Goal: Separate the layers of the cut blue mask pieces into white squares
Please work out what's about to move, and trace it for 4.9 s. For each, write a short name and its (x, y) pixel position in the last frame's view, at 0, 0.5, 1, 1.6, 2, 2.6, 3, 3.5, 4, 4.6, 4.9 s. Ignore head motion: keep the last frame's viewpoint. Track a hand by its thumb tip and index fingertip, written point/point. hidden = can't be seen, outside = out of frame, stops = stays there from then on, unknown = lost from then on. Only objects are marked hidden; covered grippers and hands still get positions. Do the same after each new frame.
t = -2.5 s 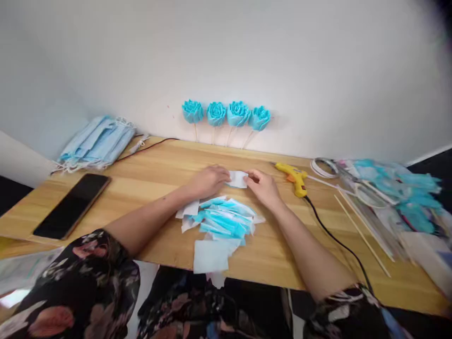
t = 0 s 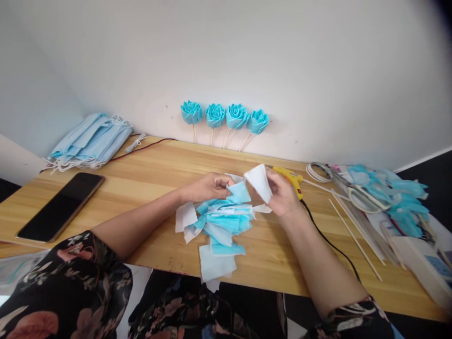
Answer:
folded white and blue mask square: (259, 182) (251, 169) (235, 177) (240, 181) (237, 182) (222, 169) (203, 171) (208, 174) (200, 177) stops
white and blue mask square: hidden hidden hidden hidden hidden hidden hidden hidden (242, 205) (263, 176) (256, 175)
left hand: (236, 196)/(232, 197) (238, 183)/(238, 197) (234, 177)/(225, 178) (226, 177)/(232, 182) (233, 181)/(230, 181) (216, 163)/(218, 152) (199, 163)/(205, 158) (205, 165)/(212, 161) (231, 198)/(234, 202) (231, 222)/(238, 218) (240, 190)/(232, 193)
right hand: (263, 170)/(260, 178) (260, 168)/(259, 168) (245, 177)/(241, 163) (250, 178)/(245, 167) (242, 184)/(239, 165) (245, 180)/(241, 166) (250, 195)/(241, 201) (243, 211)/(242, 215) (247, 218)/(235, 196) (265, 166)/(264, 159) (263, 167)/(261, 159)

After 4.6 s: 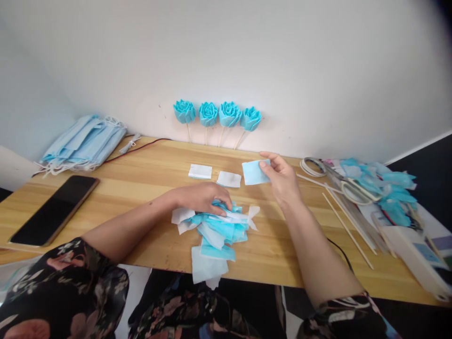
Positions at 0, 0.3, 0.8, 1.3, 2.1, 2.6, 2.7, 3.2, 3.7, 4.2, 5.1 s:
white and blue mask square: (256, 172) (249, 172) (222, 168) (229, 176) (177, 162) (174, 164) stops
blue and white layered mask square: hidden hidden hidden hidden hidden hidden hidden (193, 192) (233, 177) (229, 180) (245, 173)
thin white mask layer: (182, 216) (182, 216) (182, 216) (182, 216) (182, 216) (182, 216) (182, 216) (176, 193) (226, 168) (222, 167) (213, 195)
left hand: (226, 219)/(233, 215) (233, 187)/(226, 190) (227, 174)/(228, 160) (227, 172)/(227, 169) (173, 163)/(177, 146) (179, 148)/(180, 138) (181, 147)/(184, 139) (208, 155)/(213, 156) (214, 154)/(224, 150) (228, 183)/(234, 157) (217, 205)/(234, 197)
right hand: (259, 163)/(257, 155) (256, 163)/(254, 156) (247, 174)/(242, 152) (235, 175)/(235, 179) (245, 167)/(242, 168) (227, 186)/(222, 183) (218, 195)/(210, 191) (191, 189)/(190, 195) (236, 178)/(239, 185) (234, 181)/(239, 192) (249, 170)/(245, 173)

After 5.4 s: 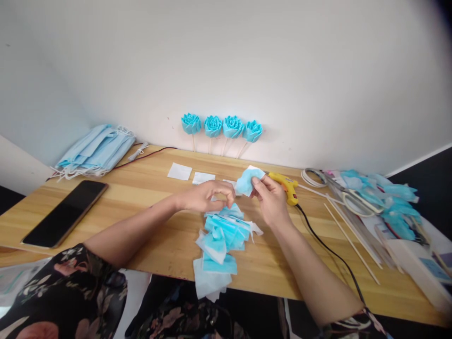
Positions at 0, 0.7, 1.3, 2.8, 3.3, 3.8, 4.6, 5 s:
blue and white layered mask square: (249, 182) (236, 186) (234, 186) (237, 176) (237, 176) (239, 176) (232, 177) (229, 180)
left hand: (230, 208)/(229, 211) (236, 187)/(229, 184) (230, 173)/(223, 182) (231, 184)/(223, 188) (228, 184)/(219, 187) (235, 184)/(227, 188) (234, 190)/(231, 188) (235, 193)/(226, 194)
right hand: (252, 178)/(248, 181) (239, 188)/(239, 194) (240, 185)/(240, 195) (241, 185)/(239, 182) (242, 185)/(238, 179) (243, 183)/(239, 179) (236, 190)/(234, 190) (238, 190)/(235, 191)

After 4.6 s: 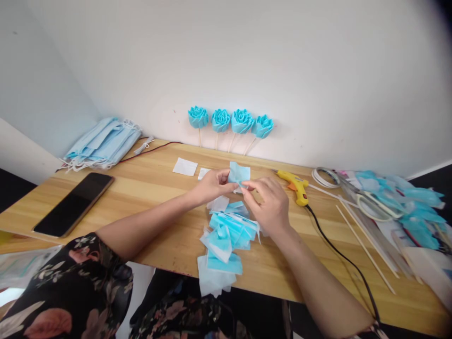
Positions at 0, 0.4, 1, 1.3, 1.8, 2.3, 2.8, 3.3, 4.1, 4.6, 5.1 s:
left hand: (242, 188)/(238, 186) (243, 191)/(232, 192) (241, 193)/(233, 193) (241, 192)/(234, 191) (238, 186)/(229, 194) (238, 189)/(231, 195) (239, 188)/(228, 195) (240, 184)/(228, 194) (241, 181)/(230, 188) (239, 180)/(229, 187) (242, 194)/(238, 196)
right hand: (244, 188)/(241, 188) (245, 188)/(242, 189) (244, 188)/(241, 192) (245, 186)/(242, 190) (246, 186)/(239, 187) (244, 188)/(238, 187) (246, 187)/(242, 190) (253, 179)/(251, 182) (246, 185)/(245, 186) (261, 174)/(259, 163) (254, 179)/(264, 159)

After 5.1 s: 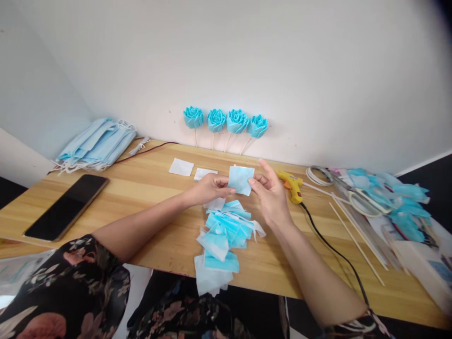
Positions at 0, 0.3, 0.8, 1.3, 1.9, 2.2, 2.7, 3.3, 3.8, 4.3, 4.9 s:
blue and white layered mask square: (241, 180) (240, 182) (232, 186) (232, 188) (237, 189) (264, 185) (257, 189) (249, 185) (248, 179) hidden hidden
left hand: (238, 193)/(234, 195) (228, 167)/(234, 168) (233, 179)/(230, 155) (237, 183)/(237, 163) (234, 180)/(233, 170) (224, 171)/(224, 157) (227, 178)/(233, 179) (236, 204)/(241, 193) (237, 207)/(244, 204) (240, 215)/(244, 211) (235, 189)/(235, 194)
right hand: (250, 178)/(259, 159) (248, 180)/(257, 159) (240, 184)/(251, 160) (242, 191)/(241, 169) (244, 183)/(257, 157) (261, 177)/(260, 161) (259, 183)/(254, 166) (254, 187)/(247, 174) (248, 172)/(242, 157) (239, 174)/(225, 162) (234, 164)/(225, 155)

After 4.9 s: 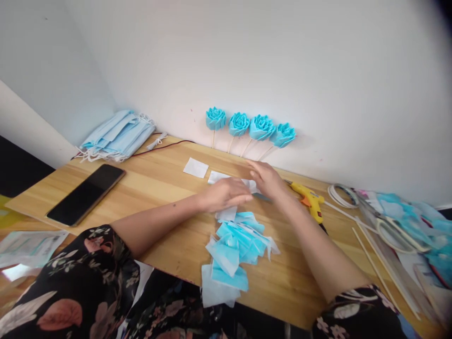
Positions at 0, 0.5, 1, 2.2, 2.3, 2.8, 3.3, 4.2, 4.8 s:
left hand: (254, 201)/(251, 205) (250, 185)/(247, 178) (245, 176)/(240, 183) (239, 160)/(234, 159) (236, 160)/(231, 158) (130, 276)/(125, 316) (151, 261)/(152, 266) (153, 256)/(149, 260) (152, 255)/(146, 269)
right hand: (251, 172)/(243, 161) (254, 190)/(246, 181) (254, 198)/(245, 187) (266, 195)/(259, 185) (265, 195)/(258, 185) (264, 195)/(257, 183) (264, 195)/(257, 184) (265, 196)/(256, 187) unknown

